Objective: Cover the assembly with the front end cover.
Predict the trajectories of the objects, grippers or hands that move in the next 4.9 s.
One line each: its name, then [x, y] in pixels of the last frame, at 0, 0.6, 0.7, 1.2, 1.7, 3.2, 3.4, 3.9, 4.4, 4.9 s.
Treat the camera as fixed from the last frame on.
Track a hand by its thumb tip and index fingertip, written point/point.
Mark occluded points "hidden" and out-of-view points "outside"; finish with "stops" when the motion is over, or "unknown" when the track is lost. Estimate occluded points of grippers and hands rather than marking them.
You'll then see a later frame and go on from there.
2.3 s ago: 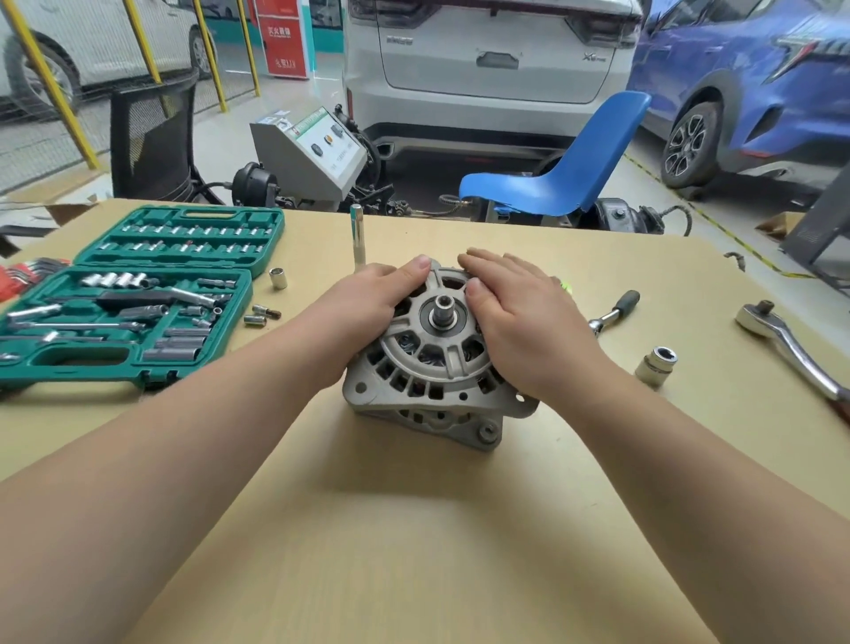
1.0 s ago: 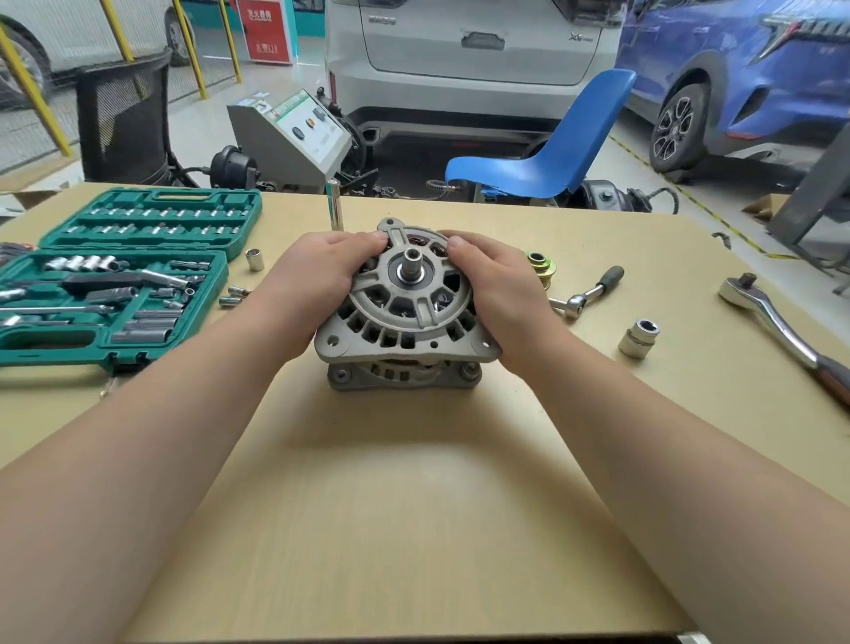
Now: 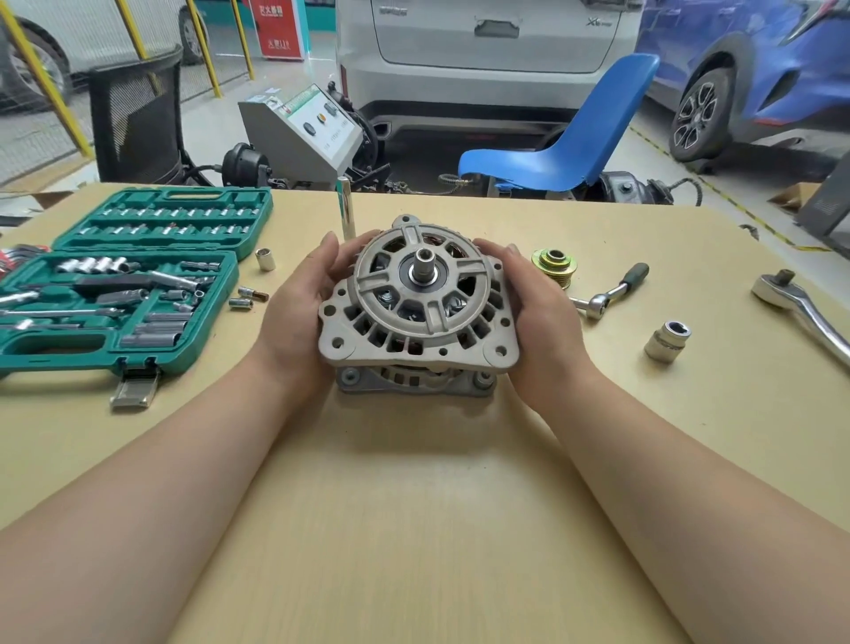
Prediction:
silver alternator assembly with end cover: [420, 303] [420, 304] [419, 305] [416, 301] [421, 316] [452, 323] [463, 338] [473, 311] [485, 305] [465, 312]
left hand: [338, 243]/[386, 245] [390, 270]/[412, 284] [389, 273]/[412, 284] [367, 295]/[382, 247] [382, 354]/[386, 252] [446, 392]/[428, 258] [455, 388]/[449, 270] [456, 368]/[441, 229] [450, 298]/[438, 243] [390, 240]/[442, 237]
right hand: [502, 252]/[473, 248] [465, 265]/[440, 285] [467, 266]/[440, 286] [472, 307]/[477, 234] [474, 345]/[473, 228] [542, 250]/[488, 321] [541, 248]/[465, 317] [537, 267]/[486, 271] [556, 258]/[510, 257] [531, 283]/[504, 259]

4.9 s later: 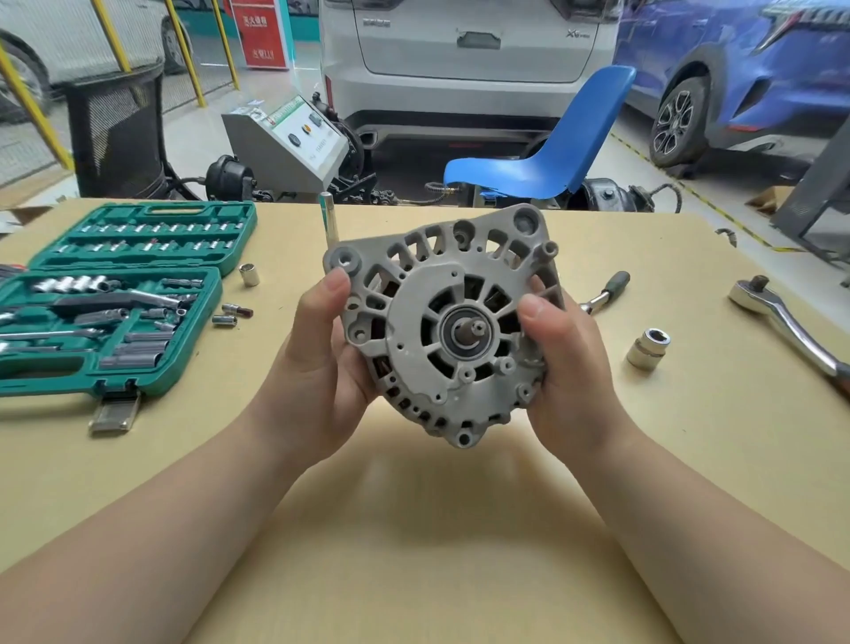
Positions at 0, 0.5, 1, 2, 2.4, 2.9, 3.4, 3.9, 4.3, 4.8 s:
silver alternator assembly with end cover: [449, 325] [435, 340] [433, 340] [449, 342] [450, 341] [458, 341] [463, 328] [449, 339] [348, 328] [346, 324]
left hand: [369, 262]/[423, 254] [345, 258]/[399, 275] [355, 260]/[389, 291] [378, 256]/[402, 301] [377, 260]/[399, 279] [203, 226]/[217, 230] [270, 248]/[276, 248] [403, 287]/[421, 281] [298, 271]/[341, 275] [298, 277]/[309, 262]
right hand: [511, 299]/[486, 273] [489, 308]/[465, 288] [485, 316]/[456, 302] [512, 262]/[488, 293] [511, 269]/[488, 297] [588, 255]/[541, 278] [518, 286]/[498, 284] [494, 293]/[482, 289] [380, 345]/[388, 275] [516, 289]/[501, 266]

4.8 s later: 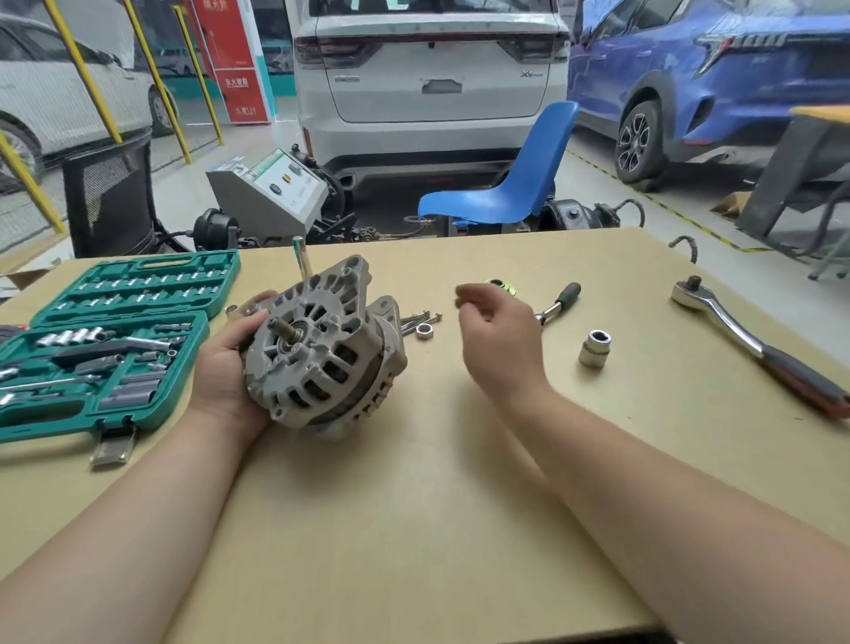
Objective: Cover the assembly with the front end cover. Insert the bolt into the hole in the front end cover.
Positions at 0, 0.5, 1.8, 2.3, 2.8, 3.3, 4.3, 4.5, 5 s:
silver alternator assembly with end cover: [323, 351] [328, 351] [416, 356] [416, 362] [416, 362] [416, 362] [410, 379] [401, 377] [398, 377]
long steel bolt: hidden hidden hidden [493, 193] [456, 256] [437, 269] hidden hidden hidden
left hand: [274, 312]/[283, 298] [270, 315]/[281, 302] [364, 292]/[368, 281] [359, 302]/[362, 288] [325, 277]/[359, 283] [323, 275]/[363, 287] [338, 307]/[363, 308] [347, 325]/[371, 325] [334, 331]/[360, 329]
right hand: [466, 305]/[452, 287] [391, 347]/[374, 329] [509, 288]/[508, 283] [483, 236]/[478, 216] [470, 252]/[456, 241] [468, 244]/[444, 253] [398, 284]/[396, 282] [407, 285]/[394, 280] [391, 280]/[394, 285]

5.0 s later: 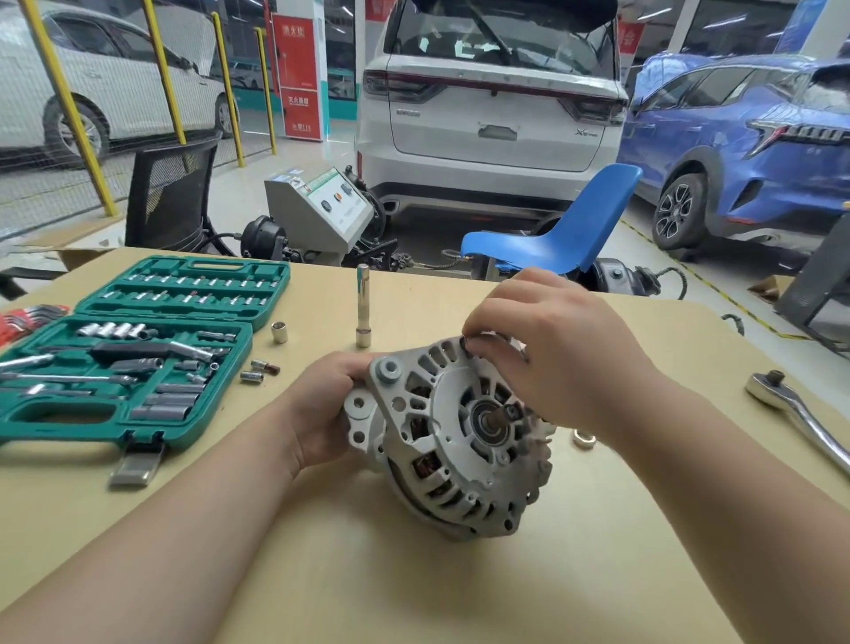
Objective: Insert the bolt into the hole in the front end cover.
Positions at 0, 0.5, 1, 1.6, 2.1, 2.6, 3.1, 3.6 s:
left hand: [398, 378]/[424, 380] [396, 379]/[425, 380] [397, 379]/[429, 380] [405, 394]/[416, 379] [416, 389]/[430, 379] [408, 388]/[425, 379] stops
right hand: [476, 336]/[478, 342] [459, 333]/[484, 340] [470, 322]/[497, 347] [448, 331]/[469, 339] [447, 329]/[464, 337] [451, 324]/[473, 351] [449, 322]/[476, 352] [450, 319]/[479, 346]

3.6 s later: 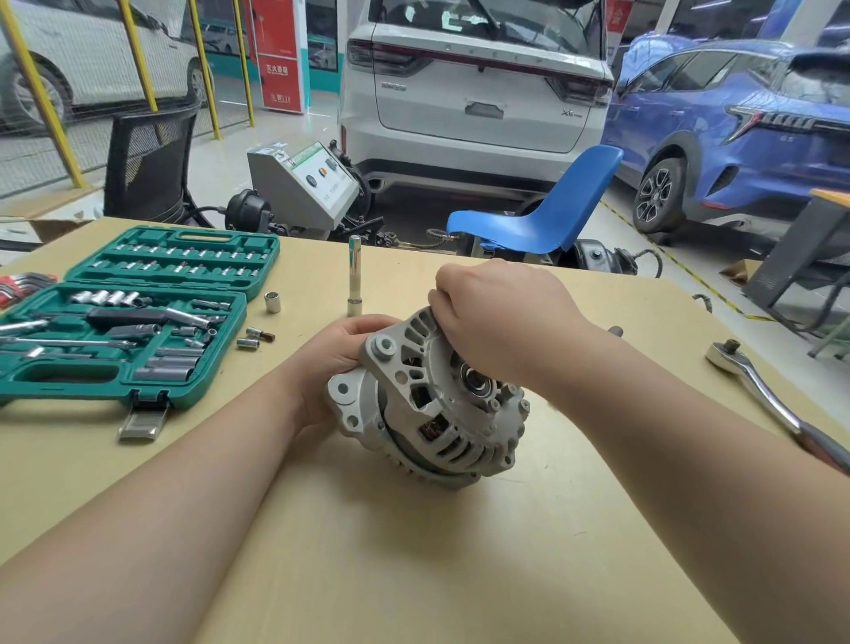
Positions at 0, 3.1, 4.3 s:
right hand: [440, 283]/[466, 308] [554, 326]/[565, 315] unknown

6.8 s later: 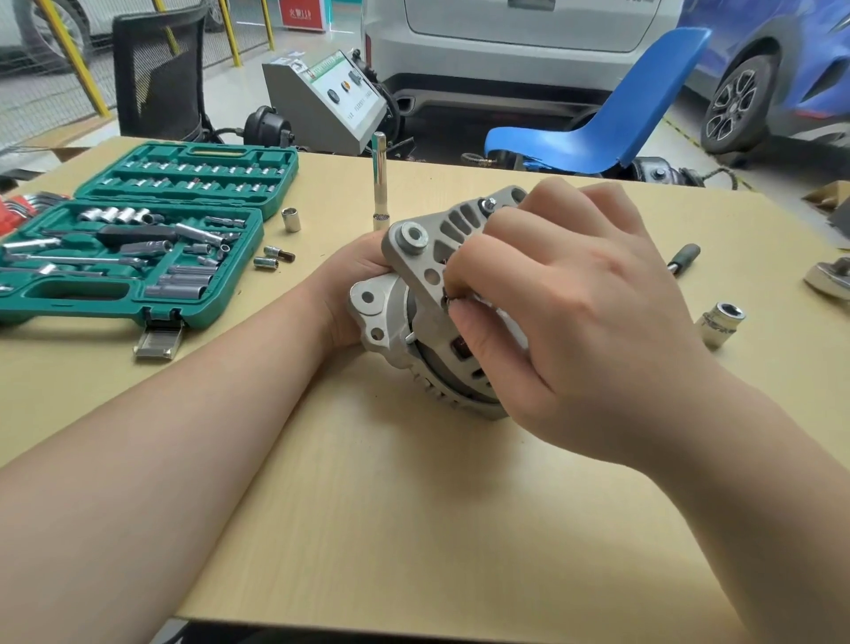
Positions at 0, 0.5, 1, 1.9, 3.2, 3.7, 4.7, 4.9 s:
silver alternator assembly with end cover: hidden hidden [472, 300] [479, 288] [441, 276] [482, 282] [461, 284] [461, 285]
long steel bolt: hidden hidden [486, 207] [503, 202] hidden hidden hidden hidden
long steel bolt: [448, 304] [443, 304] [440, 304] [410, 231] [358, 223] [368, 220] [387, 215] [389, 215]
long steel bolt: hidden hidden hidden [597, 298] [600, 254] [586, 246] [550, 225] [549, 226]
right hand: [470, 280]/[485, 288] [566, 209]/[555, 234] [565, 236]/[548, 203] [623, 213]/[593, 233] [608, 211]/[598, 218] [589, 222]/[591, 207] [558, 225]/[582, 179] [574, 207]/[575, 178]

